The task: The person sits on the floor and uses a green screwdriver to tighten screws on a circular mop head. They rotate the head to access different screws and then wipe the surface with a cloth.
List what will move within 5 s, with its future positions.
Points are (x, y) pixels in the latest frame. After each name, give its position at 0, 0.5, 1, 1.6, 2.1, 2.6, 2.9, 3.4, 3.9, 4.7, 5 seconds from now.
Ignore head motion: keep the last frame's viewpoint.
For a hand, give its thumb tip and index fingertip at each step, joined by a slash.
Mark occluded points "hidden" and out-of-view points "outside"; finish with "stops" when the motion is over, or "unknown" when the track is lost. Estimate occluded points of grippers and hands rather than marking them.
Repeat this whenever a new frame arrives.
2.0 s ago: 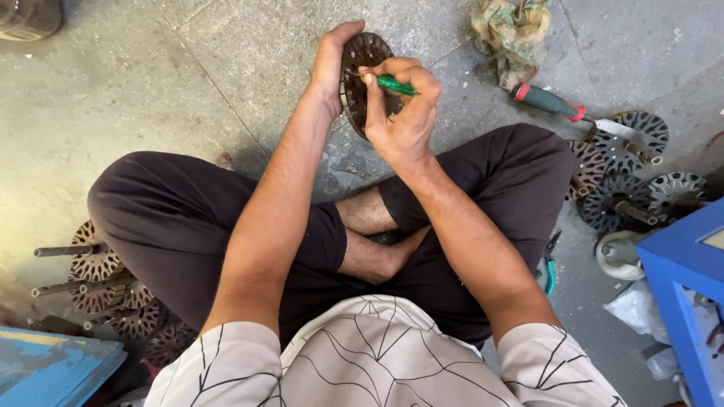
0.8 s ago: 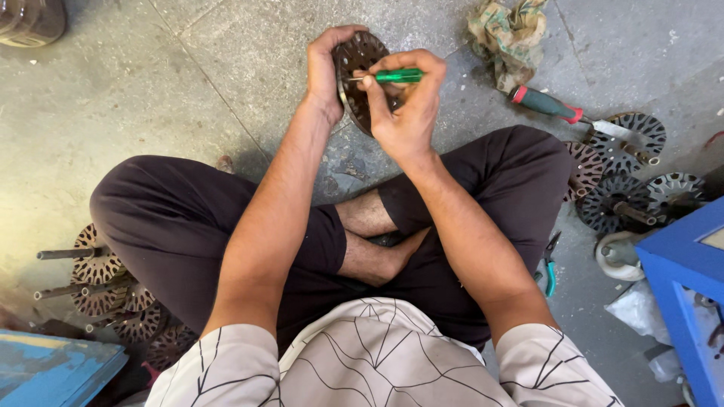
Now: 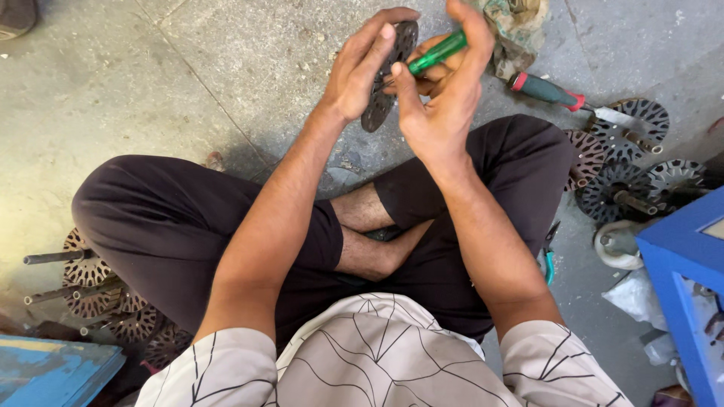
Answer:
dark perforated metal disc: (387, 75) (380, 83) (375, 68) (363, 58) (383, 76) (392, 91) (389, 88) (393, 93) (386, 77) (385, 93) (388, 95)
small green screwdriver: (419, 64) (397, 92) (403, 85) (362, 99) (414, 81) (424, 96) (421, 82) (420, 80) (435, 75) (420, 83) (426, 81)
left hand: (388, 30)/(412, 17) (381, 36)/(404, 21) (352, 12)/(380, 6) (323, 15)/(354, 6) (386, 38)/(407, 21) (396, 61)/(418, 39) (387, 58)/(412, 34) (389, 64)/(413, 38) (371, 39)/(396, 20) (392, 68)/(419, 42) (392, 69)/(418, 44)
right hand: (399, 67)/(461, 21) (379, 91)/(394, 59) (385, 81)/(426, 81) (350, 85)/(373, 112) (392, 77)/(443, 57) (403, 93)/(456, 77) (401, 78)/(451, 57) (403, 76)/(445, 51) (416, 69)/(470, 55) (399, 77)/(445, 56) (406, 78)/(451, 65)

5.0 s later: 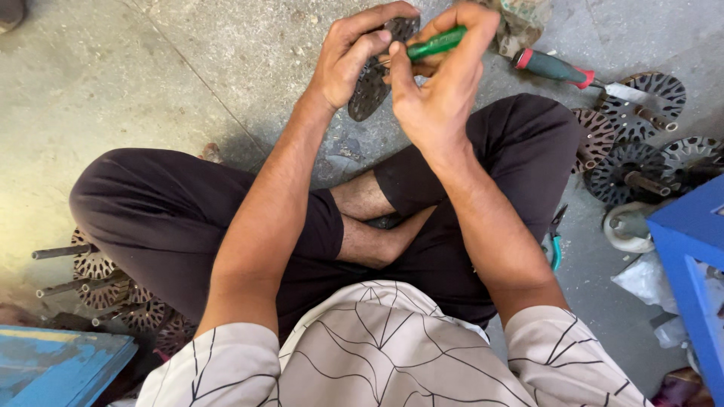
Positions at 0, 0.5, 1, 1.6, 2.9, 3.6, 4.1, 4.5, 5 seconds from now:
dark perforated metal disc: (379, 69) (374, 73) (370, 68) (374, 70) (357, 65) (342, 60) (347, 60) (355, 57) (367, 55)
small green screwdriver: (416, 51) (417, 64) (393, 59) (419, 64) (387, 48) (329, 69) (327, 82) (326, 95) (399, 44)
left hand: (382, 40)/(409, 12) (368, 49)/(398, 18) (375, 43)/(403, 15) (371, 22)/(398, 20) (337, 6)/(352, 19) (323, 5)/(346, 13) (324, 10)/(345, 17) (331, 11)/(349, 15) (339, 15)/(357, 17)
right hand: (396, 48)/(442, 31) (400, 60)/(448, 40) (377, 50)/(412, 35) (399, 61)/(453, 47) (369, 47)/(415, 27) (320, 64)/(332, 80) (317, 69)/(336, 88) (321, 81)/(327, 104) (381, 38)/(430, 30)

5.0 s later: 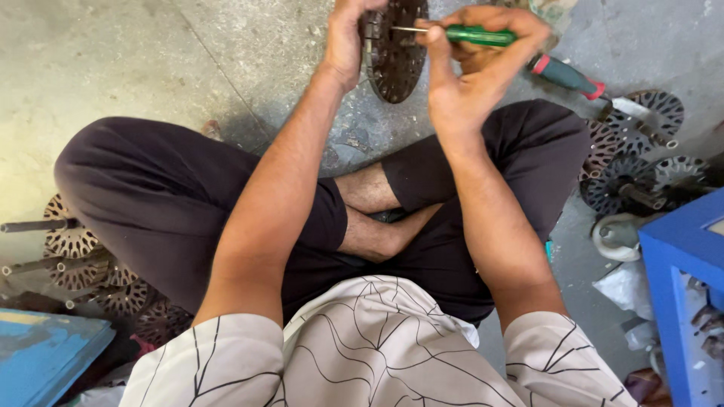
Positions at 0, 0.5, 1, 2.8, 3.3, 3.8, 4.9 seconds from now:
dark perforated metal disc: (396, 43) (397, 36) (387, 40) (394, 51) (389, 66) (394, 65) (395, 61)
small green screwdriver: (452, 34) (402, 43) (394, 47) (447, 41) (419, 61) (432, 63) (453, 45)
left hand: outside/(390, 1) outside/(379, 12) outside/(372, 5) (399, 15)/(394, 24) (398, 25)/(395, 31) (403, 23)/(400, 32) (402, 17)/(400, 25)
right hand: (433, 26)/(491, 23) (391, 35)/(416, 52) (381, 35)/(404, 60) (425, 43)/(491, 16) (408, 59)/(431, 43) (418, 62)/(450, 49) (430, 40)/(492, 20)

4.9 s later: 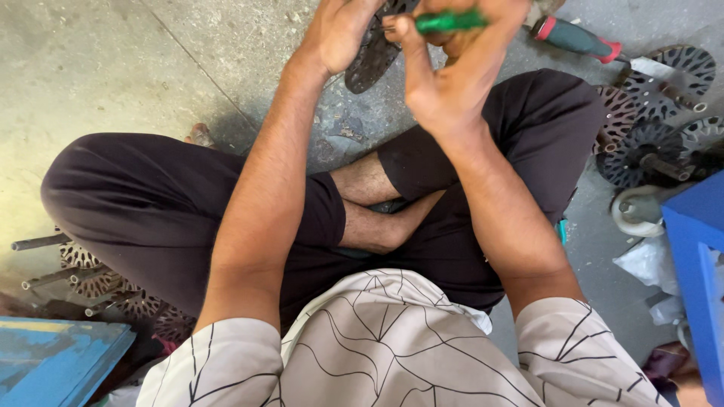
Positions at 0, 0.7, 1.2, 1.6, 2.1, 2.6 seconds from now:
dark perforated metal disc: (377, 43) (376, 44) (390, 55) (380, 56) (385, 51) (359, 21)
small green screwdriver: (425, 23) (427, 25) (441, 25) (433, 23) (398, 106) (373, 23)
left hand: outside/(379, 1) outside/(377, 3) (395, 6)/(399, 14) (386, 8)/(388, 12) (372, 4)/outside outside
right hand: (400, 19)/outside (410, 24)/outside (428, 14)/outside (418, 22)/outside (391, 91)/(410, 118) (353, 21)/(401, 20)

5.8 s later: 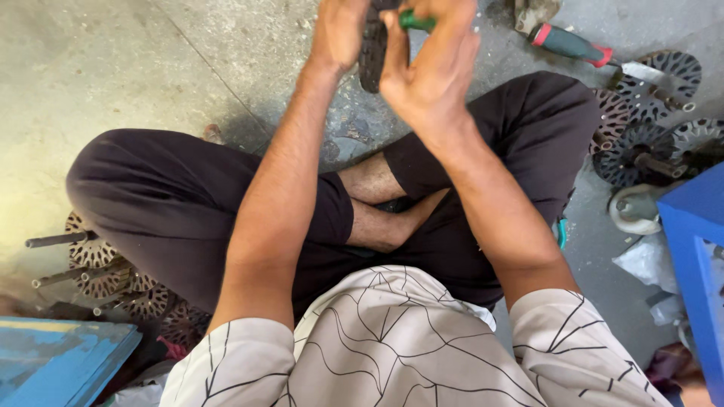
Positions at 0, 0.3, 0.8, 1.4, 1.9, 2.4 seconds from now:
dark perforated metal disc: (378, 36) (391, 39) (382, 30) (371, 18) (371, 6) (384, 34)
small green screwdriver: (409, 20) (448, 17) (423, 23) (371, 55) (367, 59) (440, 18)
right hand: (399, 19)/(424, 12) (423, 10)/outside (401, 19)/(447, 27) (358, 40)/(380, 62) (348, 42)/(375, 75) (418, 21)/outside

